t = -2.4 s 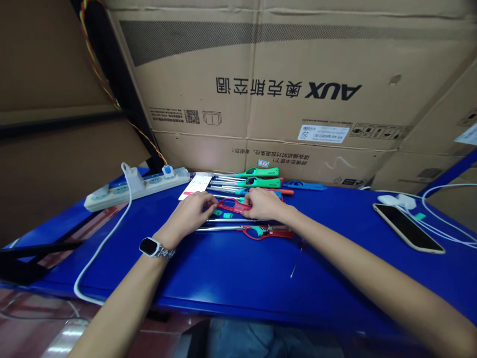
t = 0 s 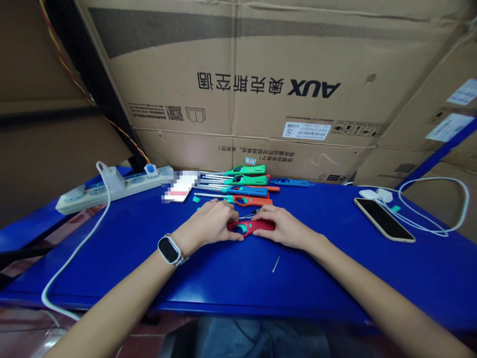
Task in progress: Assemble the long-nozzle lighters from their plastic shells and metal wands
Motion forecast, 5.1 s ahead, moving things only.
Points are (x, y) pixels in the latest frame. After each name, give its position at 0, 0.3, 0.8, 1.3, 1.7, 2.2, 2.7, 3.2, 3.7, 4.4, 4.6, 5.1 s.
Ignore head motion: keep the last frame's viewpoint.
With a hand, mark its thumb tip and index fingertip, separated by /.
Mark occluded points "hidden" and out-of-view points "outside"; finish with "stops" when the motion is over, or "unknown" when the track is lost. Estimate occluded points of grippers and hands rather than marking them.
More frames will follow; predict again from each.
red lighter shell cover: (253, 227) (254, 227) (254, 228) (256, 227) (256, 226) (254, 224) (252, 223) (255, 221) (258, 204) hidden hidden hidden
red lighter body with metal wand: (252, 229) (252, 229) (253, 230) (255, 229) (255, 228) (253, 226) (252, 225) (254, 223) (256, 204) (196, 206) (191, 206) (219, 203)
small green collar ring: (213, 213) (213, 213) (213, 213) (213, 213) (213, 213) (213, 213) (213, 213) (213, 213) (213, 213) (213, 213) (210, 214) (241, 201)
left hand: (244, 238)/(232, 228) (243, 238)/(234, 228) (247, 237)/(241, 226) (245, 237)/(239, 227) (252, 228)/(246, 227) (247, 229)/(246, 223) (245, 225)/(244, 226) (237, 219)/(237, 218) (239, 192)/(233, 193) (218, 181)/(217, 183) (211, 195)/(213, 193) (222, 206)/(223, 205)
right hand: (255, 233)/(251, 223) (255, 233)/(252, 223) (255, 235)/(250, 225) (258, 234)/(256, 225) (259, 234)/(259, 225) (257, 229)/(255, 225) (259, 229)/(263, 230) (262, 227)/(265, 227) (255, 208)/(257, 214) (227, 200)/(227, 208) (214, 213)/(218, 212) (240, 203)/(238, 198)

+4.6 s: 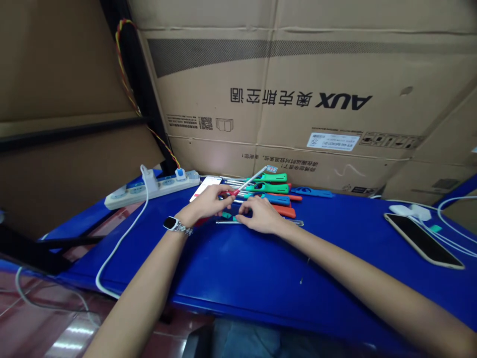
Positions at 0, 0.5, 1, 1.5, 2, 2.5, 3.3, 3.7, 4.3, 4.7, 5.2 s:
red lighter shell cover: hidden hidden hidden hidden hidden hidden hidden hidden (259, 227) (270, 224) (273, 234)
red lighter body with metal wand: (216, 209) (243, 208) (254, 216) (255, 215) (263, 215) (263, 218) (265, 222) (268, 221) (262, 228) (272, 223) (275, 235)
small green collar ring: (235, 218) (267, 208) (304, 201) (302, 203) (283, 210) (275, 214) (274, 218) (272, 207) (269, 190) (255, 186) hidden
left hand: (238, 200)/(238, 198) (246, 212)/(247, 211) (262, 218)/(255, 222) (262, 218)/(256, 221) (269, 219)/(264, 221) (263, 217)/(264, 199) (268, 224)/(276, 200) (269, 223)/(276, 205) (272, 190)/(273, 197) (256, 184)/(260, 191) (272, 219)/(258, 230)
right hand: (238, 217)/(241, 217) (266, 210)/(262, 205) (304, 197)/(301, 198) (303, 198)/(303, 206) (280, 213)/(282, 213) (273, 210)/(277, 221) (275, 218)/(280, 220) (272, 216)/(278, 218) (268, 223)/(269, 225) (274, 220)/(270, 223) (275, 239)/(266, 231)

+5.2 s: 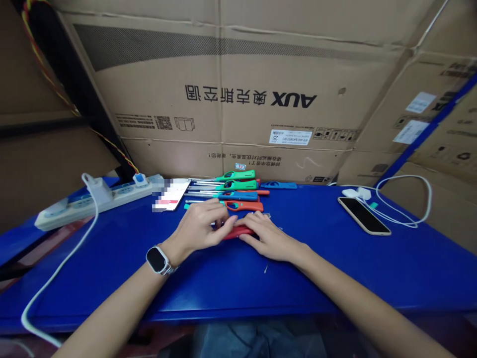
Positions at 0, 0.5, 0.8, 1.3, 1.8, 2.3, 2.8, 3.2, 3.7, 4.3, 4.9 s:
small purple-handled screwdriver: (267, 266) (267, 266) (276, 246) (266, 216) (254, 201) (259, 202) (265, 199) (265, 200) (264, 203) (266, 201) (260, 203)
left hand: (233, 217)/(222, 230) (233, 220)/(225, 230) (239, 224)/(229, 233) (233, 211)/(239, 200) (238, 211)/(242, 209) (232, 218)/(234, 220) (237, 222)/(240, 216) (240, 223)/(239, 223) (239, 223)/(239, 226) (251, 236)/(248, 229) (251, 236)/(248, 231)
right hand: (241, 236)/(234, 229) (254, 224)/(246, 224) (279, 246)/(272, 246) (254, 221)/(252, 222) (247, 212)/(242, 202) (252, 206)/(253, 210) (257, 199)/(257, 204) (257, 199)/(257, 204) (253, 204)/(254, 208) (254, 205)/(256, 210) (248, 208)/(250, 211)

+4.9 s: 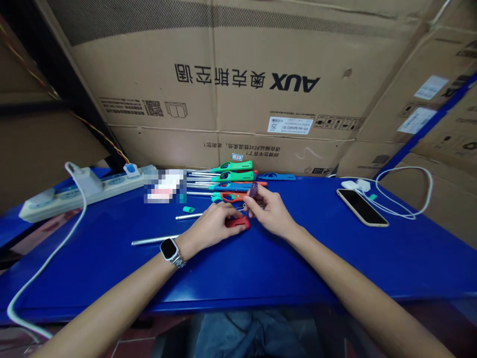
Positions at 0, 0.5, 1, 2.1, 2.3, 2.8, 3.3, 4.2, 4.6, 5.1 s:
left hand: (247, 228)/(244, 223) (263, 180)/(251, 184) (261, 186)/(261, 187) (261, 185)/(258, 189) (260, 187)/(262, 184) (253, 185)/(256, 187) (246, 227)/(245, 222) (242, 230)/(244, 219) (247, 227)/(249, 223) (249, 227)/(248, 224)
right hand: (244, 200)/(245, 203) (242, 200)/(244, 204) (250, 194)/(247, 196) (245, 198)/(245, 195) (247, 196)/(254, 199) (248, 193)/(244, 184) (247, 189)/(239, 186) (239, 187)/(256, 188) (250, 183)/(245, 186) (249, 182)/(246, 185)

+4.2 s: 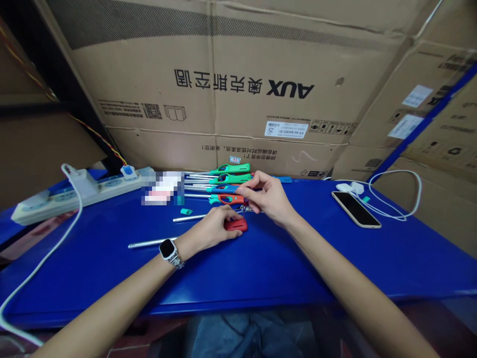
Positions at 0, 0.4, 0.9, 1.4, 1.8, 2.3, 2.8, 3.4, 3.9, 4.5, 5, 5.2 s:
small purple-handled screwdriver: (246, 200) (248, 198) (248, 198) (249, 200) (247, 200) (247, 196) (248, 200) (246, 200) (246, 199) (245, 199) (260, 202) (263, 217)
left hand: (240, 233)/(242, 221) (244, 229)/(247, 225) (246, 229)/(246, 226) (245, 229)/(245, 223) (246, 229)/(245, 225) (246, 229)/(246, 225) (245, 230)/(245, 225) (244, 229)/(246, 225) (243, 229)/(243, 224) (242, 231)/(241, 227) (241, 239)/(240, 218) (225, 242)/(225, 224)
right hand: (237, 189)/(253, 191) (248, 185)/(243, 188) (246, 184)/(244, 187) (239, 186)/(256, 189) (243, 186)/(246, 192) (246, 182)/(245, 187) (240, 188)/(254, 193) (242, 189)/(245, 194) (242, 185)/(243, 187) (237, 186)/(250, 192) (250, 191)/(249, 190) (247, 218)/(247, 217)

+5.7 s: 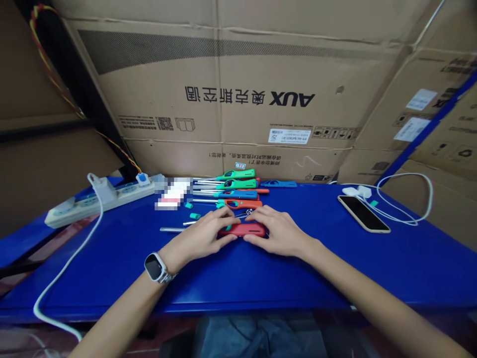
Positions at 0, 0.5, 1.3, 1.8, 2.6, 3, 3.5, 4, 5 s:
red lighter shell cover: (245, 230) (248, 186) (244, 177) hidden hidden (244, 181) stops
red lighter body with metal wand: (243, 231) (246, 187) (242, 178) hidden hidden (242, 182) stops
blue lighter shell half: (279, 183) (279, 183) (279, 183) (285, 180) (295, 182) (238, 230) (231, 224) (234, 220) (244, 194)
blue lighter shell half: (279, 186) (279, 186) (279, 186) (283, 183) (285, 189) (235, 236) stops
left hand: (237, 236)/(243, 226) (224, 184)/(232, 180) (219, 181)/(228, 177) (267, 186)/(269, 186) (266, 185)/(269, 181) (235, 241)/(234, 230) (234, 231)/(236, 226) (229, 223)/(229, 211) (226, 244)/(225, 234)
right hand: (247, 236)/(245, 223) (256, 192)/(254, 185) (253, 181)/(250, 172) (287, 190)/(281, 181) (285, 195)/(281, 184) (241, 242)/(234, 228) (242, 230)/(233, 224) (252, 219)/(245, 217) (251, 202)/(251, 195)

